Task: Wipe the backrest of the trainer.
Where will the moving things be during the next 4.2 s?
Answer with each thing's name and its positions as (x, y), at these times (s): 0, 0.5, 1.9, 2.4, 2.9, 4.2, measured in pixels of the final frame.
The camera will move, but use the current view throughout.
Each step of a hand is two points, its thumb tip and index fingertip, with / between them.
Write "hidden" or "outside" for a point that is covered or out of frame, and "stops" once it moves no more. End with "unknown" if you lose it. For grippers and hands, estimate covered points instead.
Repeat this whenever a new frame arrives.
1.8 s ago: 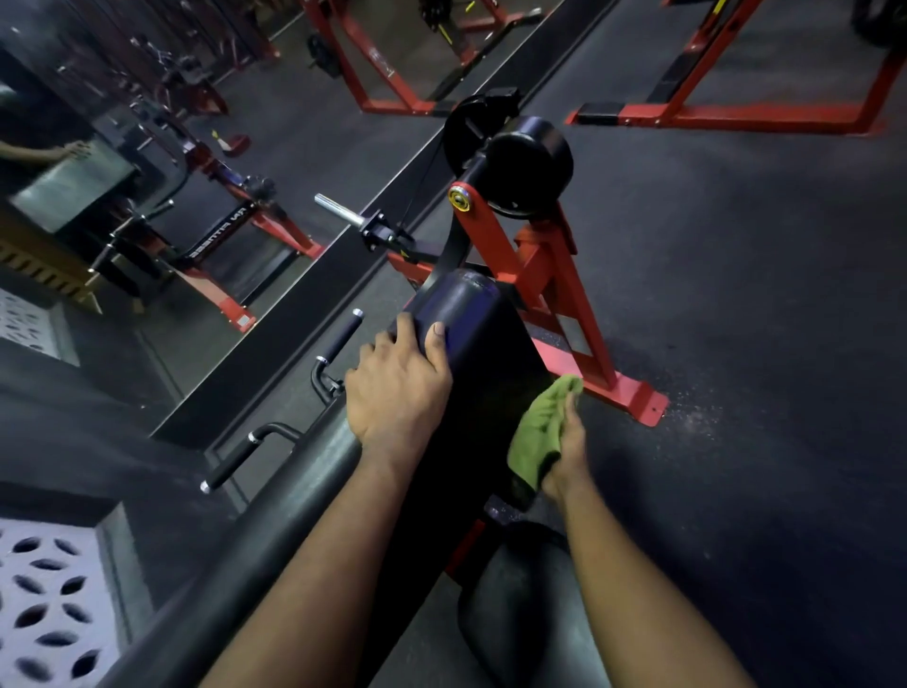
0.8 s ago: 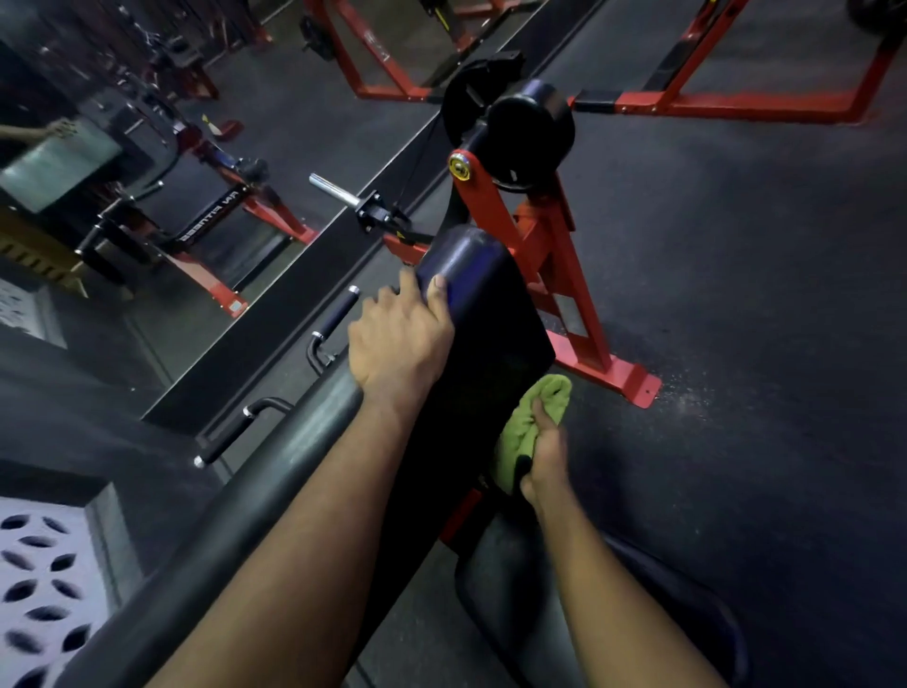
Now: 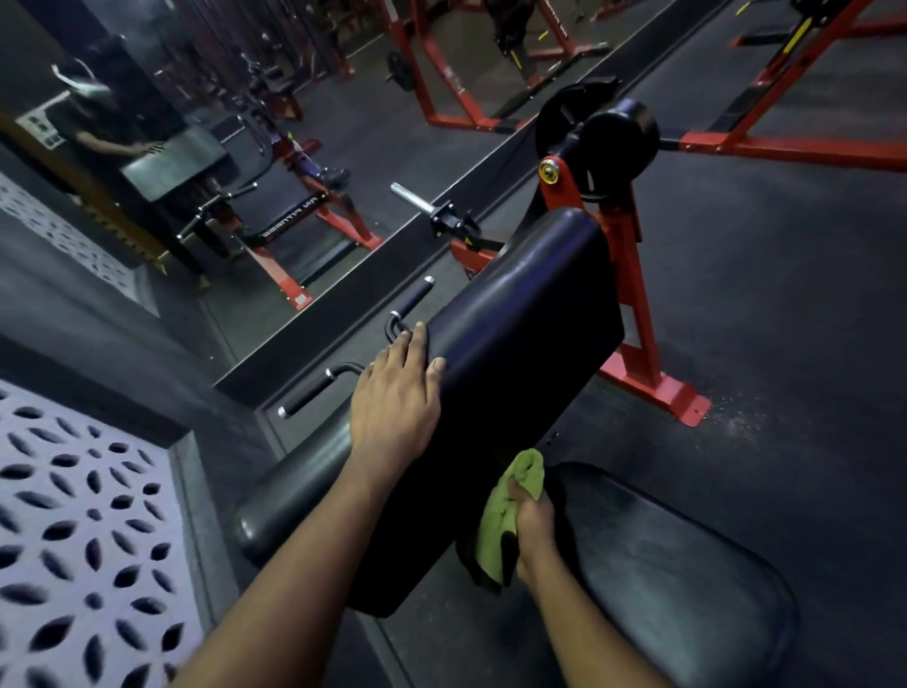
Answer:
green cleaning cloth with black trim: (500, 518) (448, 582) outside outside (343, 611) (404, 625)
left hand: (436, 360)/(417, 325) (355, 431)/(338, 398) outside/(209, 664) (152, 652)/(162, 660) (314, 607)/(290, 600) (370, 626)/(347, 602)
right hand: (511, 483)/(513, 472) (462, 539)/(463, 530) outside/(225, 658) (238, 493)/(252, 471) (259, 474)/(296, 463) (260, 480)/(300, 467)

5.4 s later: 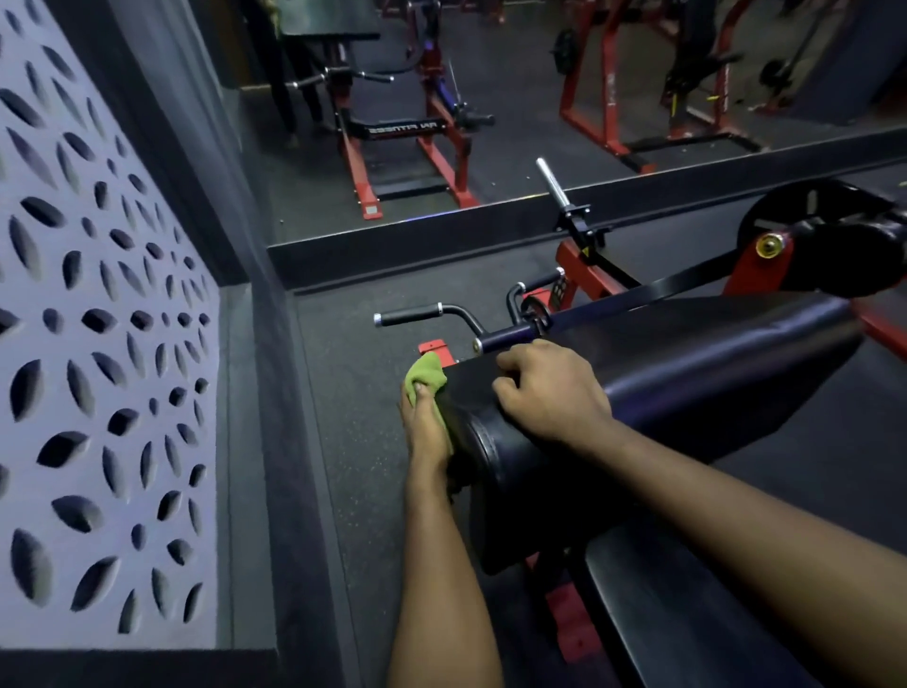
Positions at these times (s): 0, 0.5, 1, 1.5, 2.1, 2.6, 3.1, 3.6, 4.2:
green cleaning cloth with black trim: hidden hidden (408, 386) (442, 326) (859, 319) (886, 337) (777, 311) (728, 310) (692, 309)
right hand: (504, 383)/(524, 389) (505, 379)/(526, 388) (508, 376)/(527, 386) (510, 356)/(521, 310) (876, 265)/(868, 269) (862, 288)/(834, 267) (748, 291)/(725, 293) (721, 291)/(700, 289) (674, 295)/(665, 298)

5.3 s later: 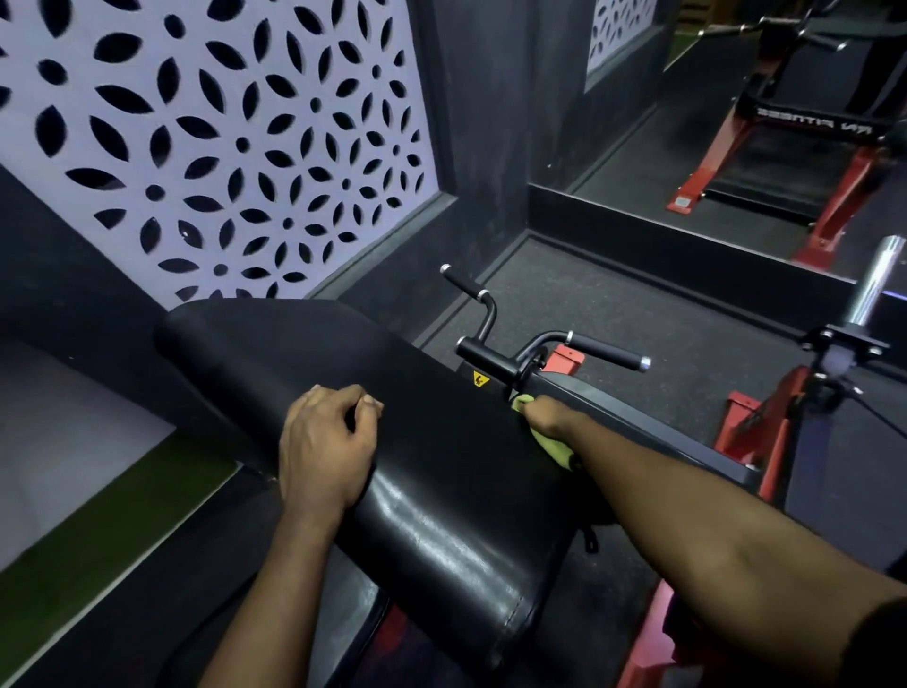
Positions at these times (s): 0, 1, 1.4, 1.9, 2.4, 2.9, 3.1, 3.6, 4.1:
green cleaning cloth with black trim: (551, 444) (502, 410) (474, 396) (453, 381) (437, 370) (416, 356) (386, 339) (366, 324) (382, 331)
left hand: (363, 397)/(378, 412) (341, 369)/(339, 377) (316, 346)/(313, 365) (316, 347)/(314, 363) (278, 323)/(278, 335) (273, 326)/(278, 335) (269, 323)/(277, 333) (265, 326)/(275, 333) (257, 325)/(269, 336)
right hand: (520, 407)/(522, 414) (471, 373)/(484, 388) (452, 362)/(458, 378) (425, 344)/(439, 357) (413, 335)/(429, 352) (388, 325)/(401, 344) (358, 305)/(372, 318) (339, 300)/(347, 315) (371, 323)/(368, 312)

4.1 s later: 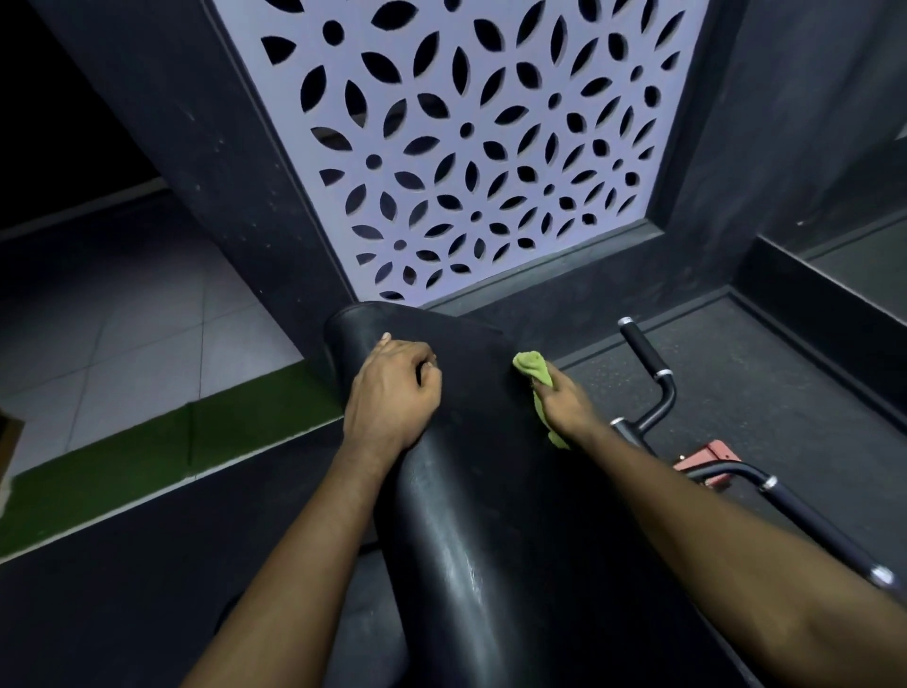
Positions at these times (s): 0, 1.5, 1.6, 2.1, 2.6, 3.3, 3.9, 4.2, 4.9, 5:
green cleaning cloth with black trim: (540, 392) outside outside outside (458, 649) (417, 511) (376, 381) (363, 368) (362, 374) (370, 354)
left hand: (423, 365)/(430, 380) (393, 498)/(407, 473) (393, 502)/(408, 478) (385, 493)/(412, 472) (334, 463)/(357, 443) (294, 406)/(313, 378) (258, 364)/(274, 344) (269, 355)/(283, 332) (258, 401)/(271, 377) (273, 407)/(289, 384)
right hand: (532, 380)/(532, 362) outside/(475, 633) outside/(487, 576) (422, 619)/(508, 555) (390, 571)/(492, 526) (364, 451)/(442, 411) (322, 344)/(378, 305) (312, 356)/(324, 303) (315, 373)/(312, 337) (326, 331)/(332, 300)

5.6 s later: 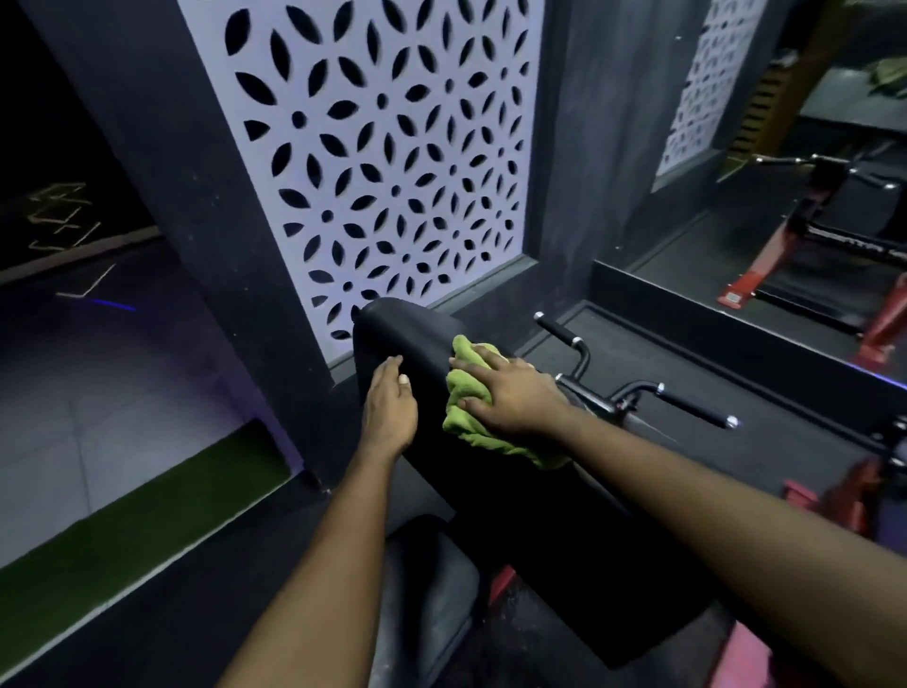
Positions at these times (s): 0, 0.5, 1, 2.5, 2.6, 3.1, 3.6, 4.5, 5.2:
green cleaning cloth with black trim: (493, 406) (630, 537) (666, 553) hidden hidden hidden hidden hidden hidden
left hand: (399, 375)/(397, 355) (467, 421)/(485, 398) (479, 427)/(485, 400) unknown
right hand: (458, 400)/(451, 357) (570, 505)/(587, 450) (632, 539)/(665, 504) unknown

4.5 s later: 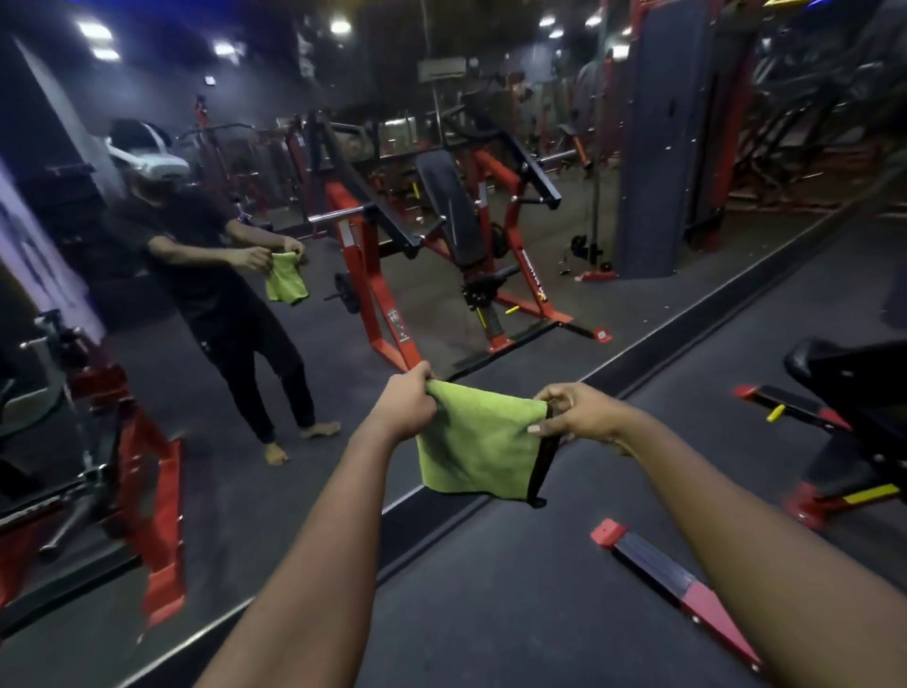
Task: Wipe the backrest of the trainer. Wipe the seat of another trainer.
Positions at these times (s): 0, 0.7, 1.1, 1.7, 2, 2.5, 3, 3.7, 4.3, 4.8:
green cleaning cloth with black trim: (483, 441) (581, 289) (616, 253) (703, 238) (746, 237) (790, 262) (818, 301) (828, 349) (846, 357) (846, 362)
left hand: (414, 398)/(429, 392) (548, 266)/(544, 262) (593, 234)/(593, 228) (691, 219)/(690, 215) (741, 216)/(742, 213) (807, 242)/(810, 239) (859, 299)/(862, 300) (828, 357)/(853, 370) (826, 367)/(869, 374) (826, 367)/(849, 379)
right hand: (531, 437)/(534, 418) (608, 284)/(618, 270) (640, 255)/(652, 247) (727, 240)/(736, 235) (768, 239)/(778, 239) (800, 273)/(808, 272) (803, 302)/(802, 314) (797, 370)/(805, 372) stops

